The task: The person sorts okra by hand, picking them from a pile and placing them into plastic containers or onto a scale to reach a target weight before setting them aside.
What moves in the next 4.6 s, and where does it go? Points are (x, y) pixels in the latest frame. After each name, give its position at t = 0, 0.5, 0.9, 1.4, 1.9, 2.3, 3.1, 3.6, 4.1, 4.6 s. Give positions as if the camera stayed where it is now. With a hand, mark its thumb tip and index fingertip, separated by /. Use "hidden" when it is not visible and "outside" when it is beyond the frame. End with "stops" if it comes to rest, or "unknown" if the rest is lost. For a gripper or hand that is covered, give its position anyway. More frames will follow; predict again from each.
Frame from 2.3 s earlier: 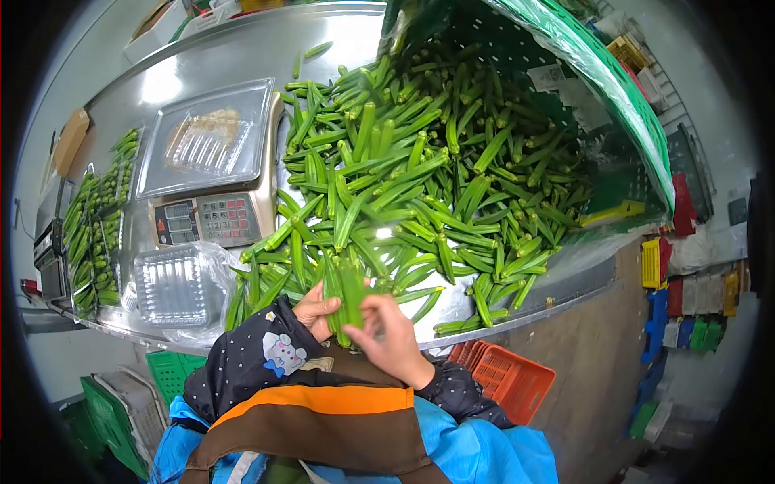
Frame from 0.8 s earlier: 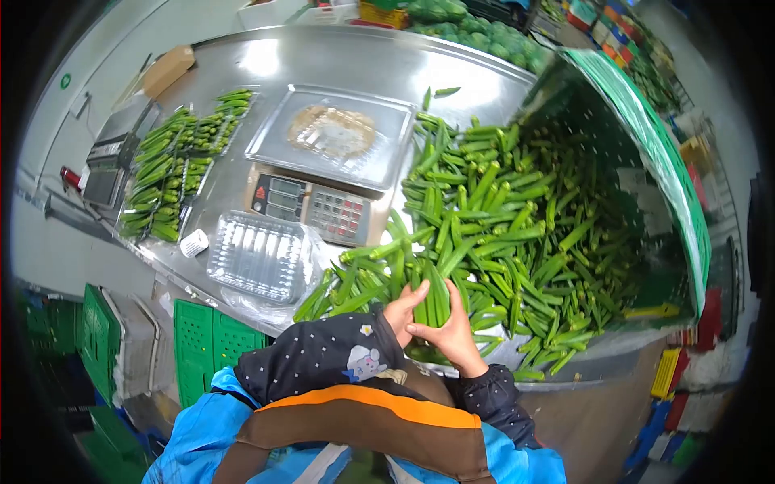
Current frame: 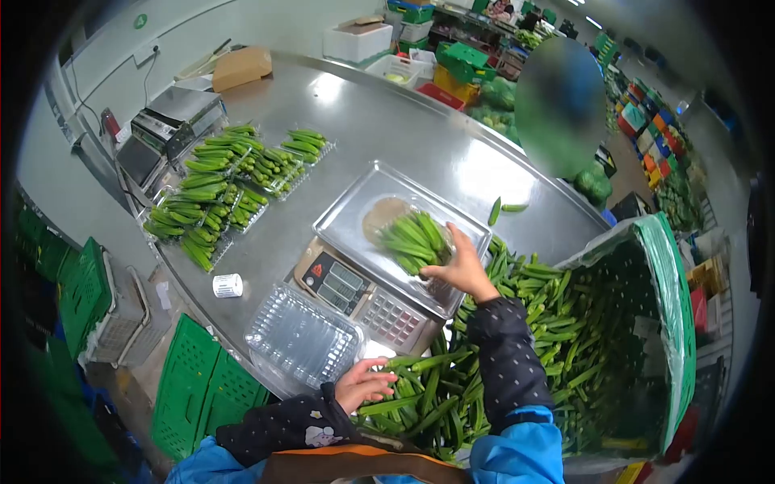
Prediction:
clear plastic tray: (409, 240) (420, 243) (399, 227) (411, 235) stops
bunch of okra: hidden hidden hidden (484, 443) (487, 439) (487, 450) (424, 374) (477, 439) (469, 455) (474, 457)
left hand: (383, 384)/(383, 363) (400, 280)/(418, 257) (382, 218)/(406, 211) (495, 439)/(492, 441) (502, 440)/(503, 435) (493, 453)/(498, 451) (414, 384)/(429, 370) (491, 450)/(498, 437) (484, 448)/(486, 442) (481, 460)/(488, 451)
right hand: (427, 272)/(451, 225) (565, 464)/(572, 460) (543, 458)/(544, 466) (519, 460)/(526, 459) (519, 462)/(519, 460) (561, 457)/(566, 464) (538, 470)/(547, 464) (542, 478)/(552, 475) (534, 468)/(532, 464) (531, 465)/(525, 473)

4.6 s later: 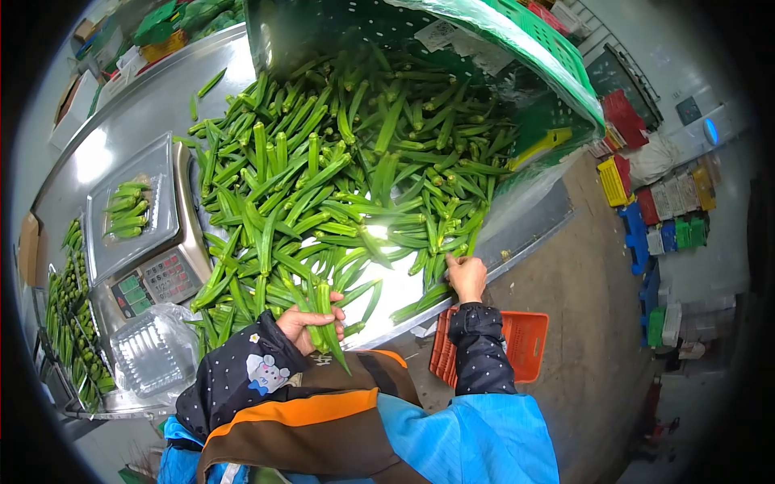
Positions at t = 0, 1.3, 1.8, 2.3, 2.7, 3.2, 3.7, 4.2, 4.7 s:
bunch of okra: (322, 321) (306, 311) (304, 303) (294, 309) (298, 301) (288, 295) (273, 294) (257, 296) (192, 194)
left hand: (329, 318)/(339, 298) (313, 301)/(315, 286) (309, 295)/(314, 274) (300, 302)/(302, 280) (288, 297)/(312, 279) (275, 294)/(303, 270) (281, 298)/(271, 271) (236, 311)/(244, 283) (226, 342)/(199, 305)
right hand: (454, 255)/(460, 267) (378, 221)/(377, 205) (335, 296)/(335, 291) (339, 234)/(342, 224) (348, 241)/(349, 228) (358, 256)/(361, 238) (278, 336)/(277, 269) (253, 317)/(257, 295) (195, 230)/(189, 173)

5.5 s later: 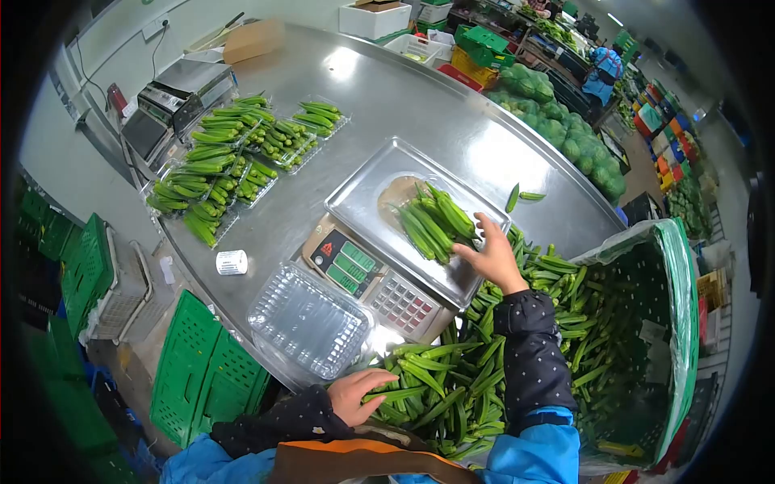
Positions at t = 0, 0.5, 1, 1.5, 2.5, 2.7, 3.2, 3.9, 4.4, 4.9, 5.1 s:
clear plastic tray: (434, 223) (434, 223) (435, 225) (439, 231) (436, 229) (435, 231) (439, 234) (328, 205) (207, 187) (283, 206) (297, 205)
okra pod: hidden (454, 214) (547, 291) (494, 259) (482, 257) (478, 258) (488, 260) (403, 229) (373, 253) (434, 301) (421, 317)
left hand: (382, 398)/(395, 377) (379, 392)/(390, 381) (375, 203)/(374, 182) (398, 224)/(399, 211) (397, 220)/(398, 214) (395, 218)/(402, 209) (397, 219)/(394, 215) (265, 227)/(268, 192) (184, 225)/(176, 196) (252, 224)/(249, 198) (270, 234)/(268, 213)
right hand: (455, 248)/(478, 215) (458, 232)/(468, 220) (530, 301)/(531, 298) (475, 273)/(480, 264) (455, 268)/(469, 262) (457, 268)/(469, 260) (470, 272)/(484, 261) (377, 237)/(387, 225) (349, 262)/(356, 254) (412, 306)/(416, 300) (409, 318)/(410, 315)

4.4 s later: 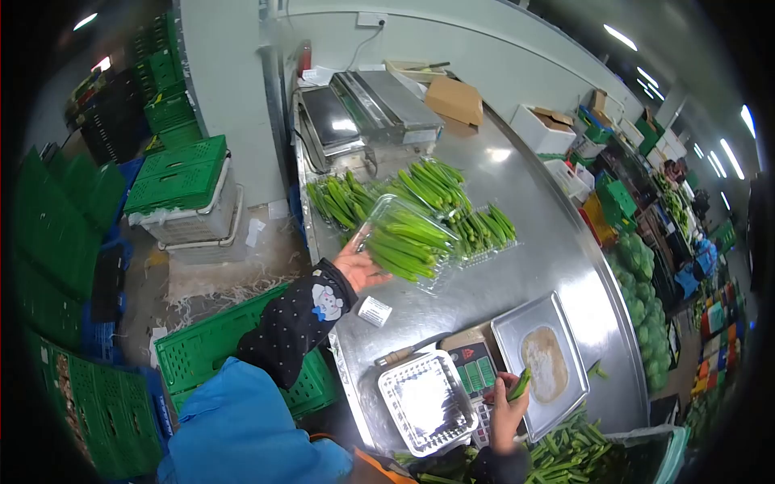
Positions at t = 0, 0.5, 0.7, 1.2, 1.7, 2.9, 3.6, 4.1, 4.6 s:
clear plastic tray: (406, 242) (440, 289) (434, 284) (450, 295) stops
clear plastic tray: (427, 403) (427, 403) (427, 403) (427, 403) (432, 411) (409, 384) (545, 371) (532, 362) (532, 362)
okra pod: (519, 385) (527, 430) (508, 437) (499, 451) outside outside outside outside outside
left hand: (374, 265)/(373, 228) (415, 293)/(419, 266) (399, 295)/(411, 278) (451, 384)/(461, 381) (457, 385)/(462, 387) (454, 384)/(461, 388) (567, 430)/(592, 419) outside outside
right hand: (499, 382)/(505, 378) (510, 427)/(514, 425) (499, 434)/(501, 432) (491, 453)/(499, 445) outside outside outside outside outside

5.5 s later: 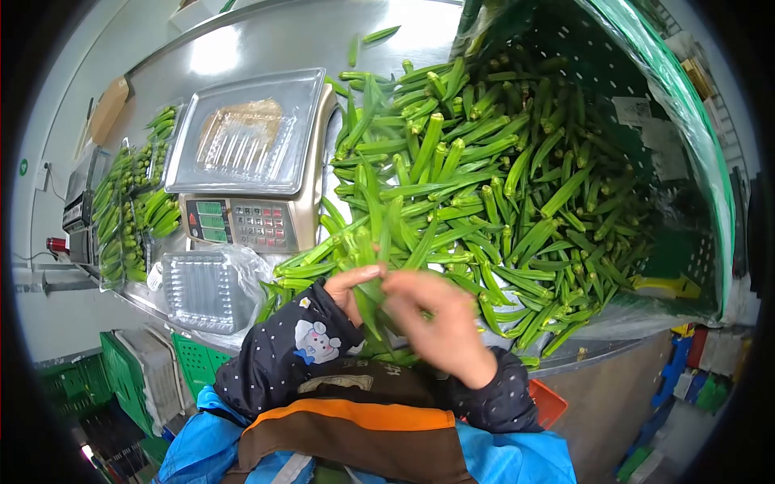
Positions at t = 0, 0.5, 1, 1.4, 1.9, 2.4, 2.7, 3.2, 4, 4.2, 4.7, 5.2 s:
bunch of okra: (367, 284) (361, 289) (349, 299) (353, 275) (338, 273) (345, 259) (300, 174) (258, 125) (245, 139) stops
okra pod: hidden hidden hidden hidden hidden hidden hidden hidden (434, 143) (442, 132) (236, 136) (233, 136)
left hand: (367, 268)/(377, 247) (353, 308)/(368, 257) (341, 307)/(366, 270) (345, 277)/(372, 234) (307, 268)/(349, 236) (307, 255)/(363, 231) (268, 209)/(276, 159) (250, 175)/(264, 110) (231, 178)/(230, 160) (201, 163)/(189, 145) (198, 167)/(191, 149) (207, 171)/(205, 161)
right hand: (419, 287)/(418, 259) (482, 278)/(495, 262) (435, 199)/(434, 182) (436, 248)/(441, 244) (448, 153)/(467, 140) (360, 238)/(372, 201) (406, 244)/(411, 223) (497, 216)/(497, 207) (433, 153)/(445, 139) (414, 141)/(429, 131) (229, 141)/(237, 126) (275, 146)/(273, 137)

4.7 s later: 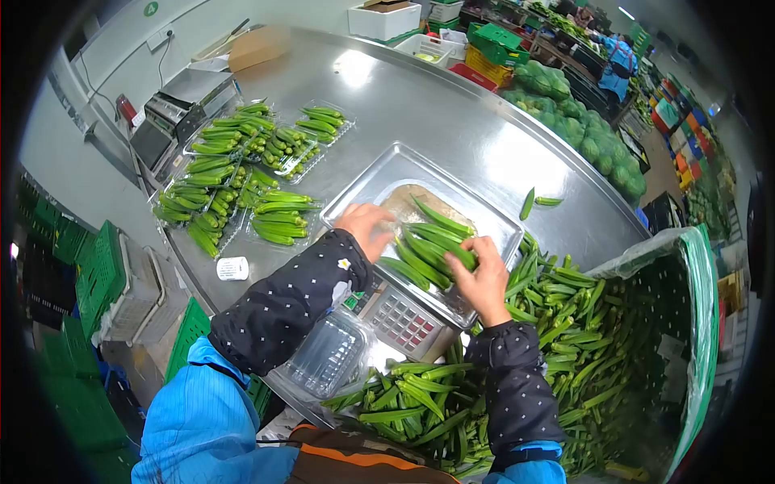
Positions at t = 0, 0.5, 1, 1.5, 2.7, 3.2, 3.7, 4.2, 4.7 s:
okra pod: (418, 265) (418, 265) (408, 391) (403, 403) hidden hidden hidden hidden hidden
bunch of okra: hidden hidden hidden hidden hidden (478, 449) (487, 441) (488, 440) (485, 434)
okra pod: hidden hidden hidden hidden hidden hidden (577, 425) (573, 430) (514, 437)
left hand: (385, 236)/(390, 215) (392, 248)/(398, 239) (390, 354)/(394, 350) (378, 388)/(375, 382) (476, 460)/(485, 450) (488, 458)/(488, 456) (501, 446)/(497, 445) (496, 445)/(503, 435) (506, 436)/(511, 423)
right hand: (450, 256)/(464, 248) (492, 297)/(495, 290) (524, 385)/(525, 384) (455, 283)/(463, 269) (528, 442)/(536, 440) (558, 420)/(568, 425) (560, 429)/(569, 435) (562, 441)/(569, 437) (486, 462)/(499, 458)

